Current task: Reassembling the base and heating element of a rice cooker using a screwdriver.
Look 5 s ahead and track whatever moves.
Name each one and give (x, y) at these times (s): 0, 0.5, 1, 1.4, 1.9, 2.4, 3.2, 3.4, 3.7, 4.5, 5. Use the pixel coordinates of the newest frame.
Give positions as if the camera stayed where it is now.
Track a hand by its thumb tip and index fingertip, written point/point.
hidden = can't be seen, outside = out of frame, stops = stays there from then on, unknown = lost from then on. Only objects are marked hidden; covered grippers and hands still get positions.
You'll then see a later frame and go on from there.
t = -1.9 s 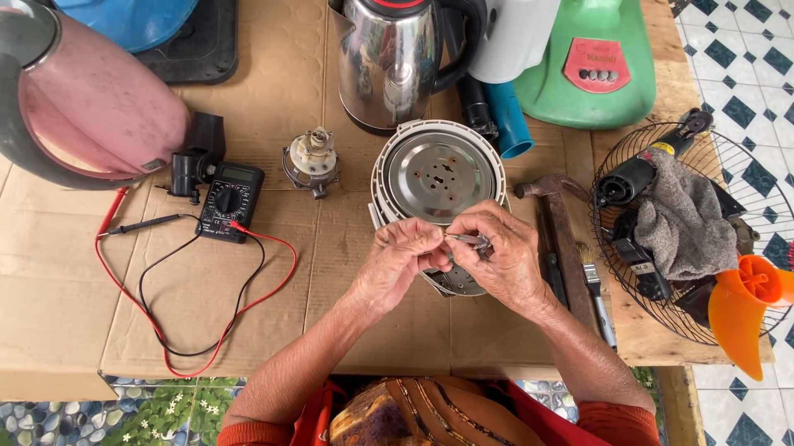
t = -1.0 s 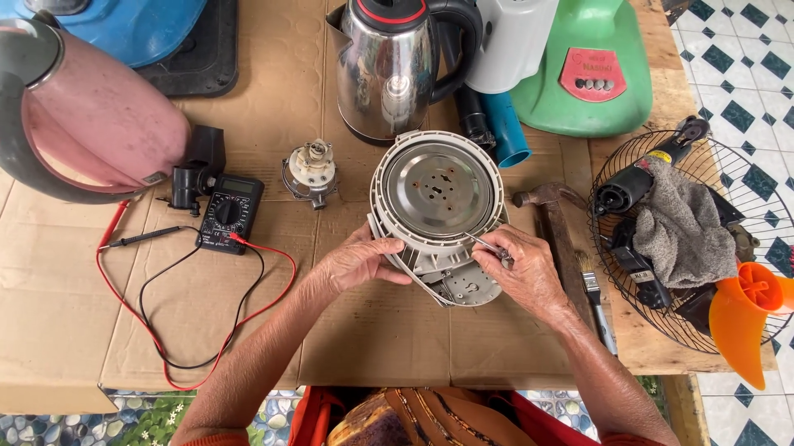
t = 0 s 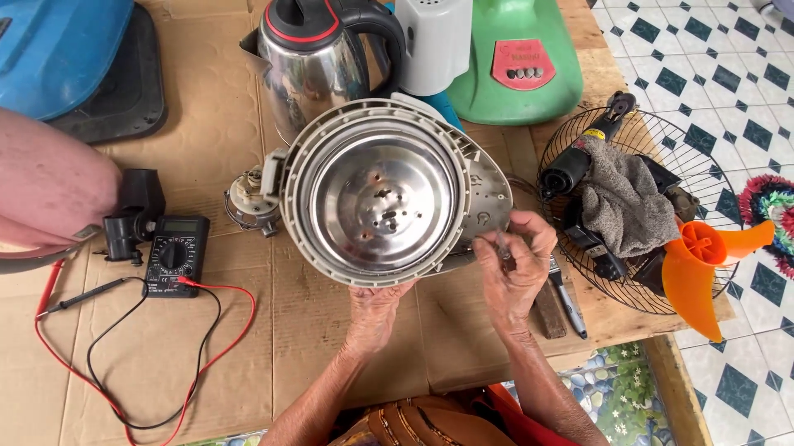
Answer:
round rice cooker lid with steel inner plate: (385, 196) (381, 200) (383, 200) (391, 202) (382, 203) (388, 200) (384, 201) (382, 199) (374, 199) stops
small clear-handled screwdriver: (504, 251) (470, 248) (473, 248) (494, 247) (529, 252) (452, 263) (441, 256) (442, 257) (436, 252) (441, 270) (446, 289)
left hand: (410, 272)/(367, 234) (408, 282)/(369, 241) (410, 278)/(378, 240) (412, 273)/(388, 236) (406, 281)/(390, 249) (411, 272)/(386, 236) (405, 270)/(366, 234) (404, 266)/(363, 229) (393, 259)/(365, 233) (398, 287)/(417, 286) (408, 279)/(412, 284)
right hand: (477, 239)/(483, 239) (448, 254)/(456, 250) (439, 254)/(445, 249) (458, 258)/(462, 252) (485, 245)/(491, 243) (448, 258)/(460, 260) (437, 261)/(445, 258) (436, 257)/(441, 255) (430, 249)/(436, 251) (422, 257)/(420, 265) (406, 276)/(407, 279)

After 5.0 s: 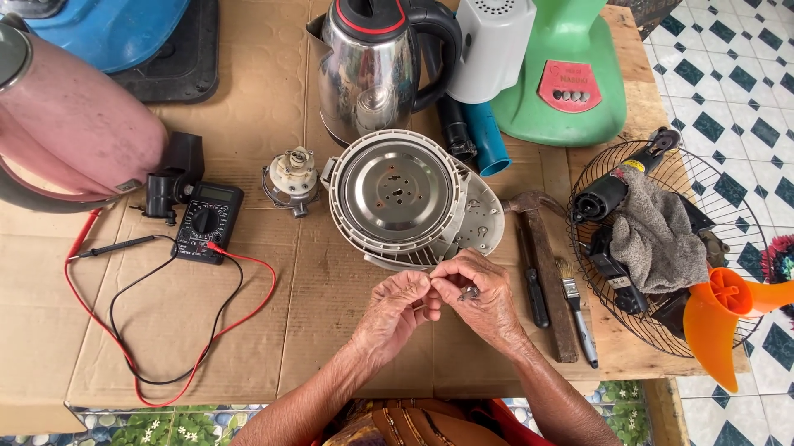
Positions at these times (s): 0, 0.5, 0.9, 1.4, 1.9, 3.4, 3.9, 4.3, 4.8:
small clear-handled screwdriver: (468, 294) (450, 268) (444, 279) (446, 280) (449, 283) (452, 272) (454, 274) (452, 270) (464, 262)
left hand: (428, 279)/(431, 285) (420, 264)/(423, 267) (414, 269)/(422, 274) (414, 270)/(420, 276) (414, 270)/(422, 275) (426, 260)/(430, 269) (433, 254)/(436, 263) (434, 254)/(438, 261) (405, 266)/(411, 260)
right hand: (429, 275)/(431, 278) (458, 277)/(446, 253) (453, 284)/(446, 281) (453, 286)/(451, 280) (455, 286)/(454, 281) (464, 286)/(436, 259) (456, 281)/(439, 261) (454, 277)/(439, 261) (469, 270)/(452, 255)

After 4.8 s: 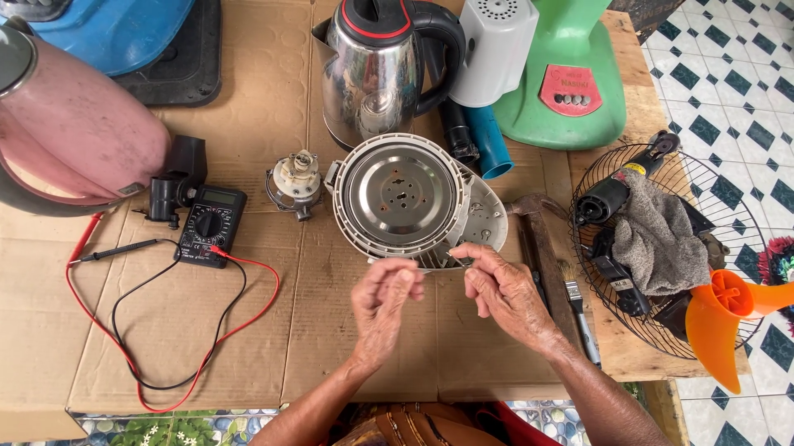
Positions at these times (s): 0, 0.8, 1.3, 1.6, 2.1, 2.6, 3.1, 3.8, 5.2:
small clear-handled screwdriver: (466, 264) (484, 260) (478, 271) (489, 267) (511, 261) (514, 261) (516, 261) hidden hidden
left hand: (407, 269)/(414, 263) (399, 257)/(381, 249) (408, 274)/(381, 234) (411, 280)/(384, 247) (415, 289)/(382, 251) (418, 293)/(381, 244) (428, 293)/(401, 250) (419, 296)/(404, 266) (414, 287)/(397, 259)
right hand: (471, 272)/(454, 257) (495, 267)/(477, 254) (489, 280)/(468, 272) (494, 276)/(472, 264) (491, 271)/(475, 253) (500, 266)/(485, 269) (502, 266)/(496, 279) (505, 267)/(493, 271) (491, 263)/(477, 261)

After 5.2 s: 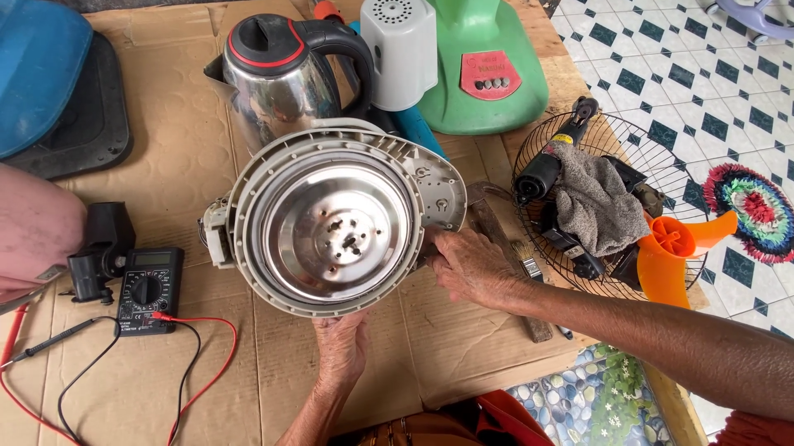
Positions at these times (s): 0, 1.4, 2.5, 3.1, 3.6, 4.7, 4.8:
round rice cooker lid with steel inner plate: (340, 223) (315, 218) (393, 224) (290, 153) (245, 183) (341, 212) (337, 211)
left hand: (372, 300)/(349, 277) (324, 288)/(296, 259) (341, 260)/(324, 244) (307, 247)/(235, 209) (279, 268)/(194, 240) (338, 286)/(310, 262) (339, 279)/(308, 258)
right hand: (442, 258)/(429, 259) (454, 238)/(450, 229) (416, 181)/(384, 191) (371, 198)/(370, 184) (365, 227)/(363, 219) (474, 207)/(468, 213) (460, 221)/(452, 230)

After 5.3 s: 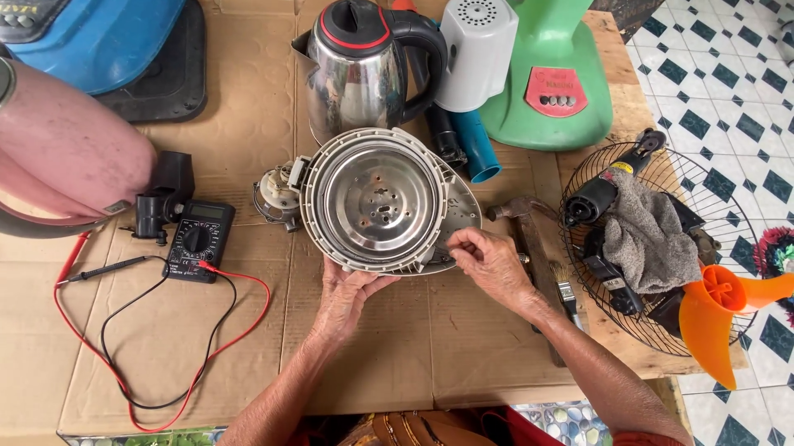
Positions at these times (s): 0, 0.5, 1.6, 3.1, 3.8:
small clear-handled screwdriver: (522, 258) (522, 258) (522, 258) (522, 258) (506, 269)
left hand: (377, 272)/(346, 229) (381, 275)/(344, 227) (373, 262)/(350, 234) (425, 291)/(423, 298) (424, 294)/(422, 299)
right hand: (453, 253)/(451, 248) (427, 265)/(429, 264) (451, 245)/(450, 242) (482, 268)/(491, 254) (529, 270)/(515, 278)

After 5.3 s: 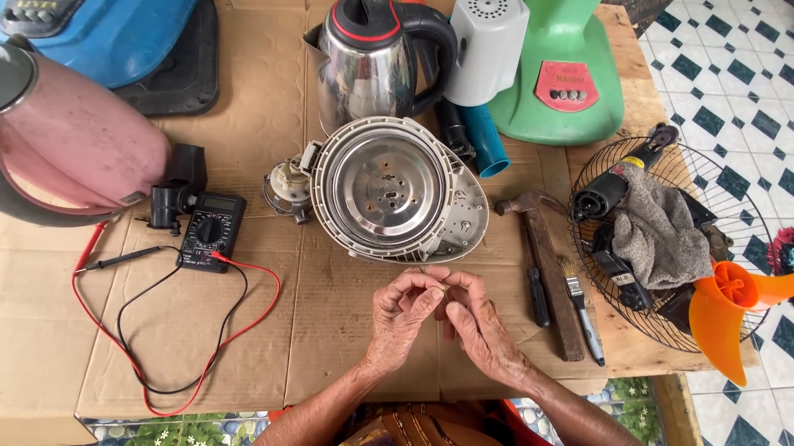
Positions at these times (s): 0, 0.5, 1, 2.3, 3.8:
small clear-handled screwdriver: hidden (457, 275) (435, 276) (419, 283) (421, 301)
left hand: (438, 293)/(443, 293) (424, 272)/(428, 271) (423, 267)/(429, 265) (429, 273)/(433, 277) (426, 273)/(425, 286)
right hand: (451, 306)/(439, 281) (468, 297)/(451, 273) (458, 297)/(439, 258) (459, 299)/(436, 265) (455, 303)/(437, 278)

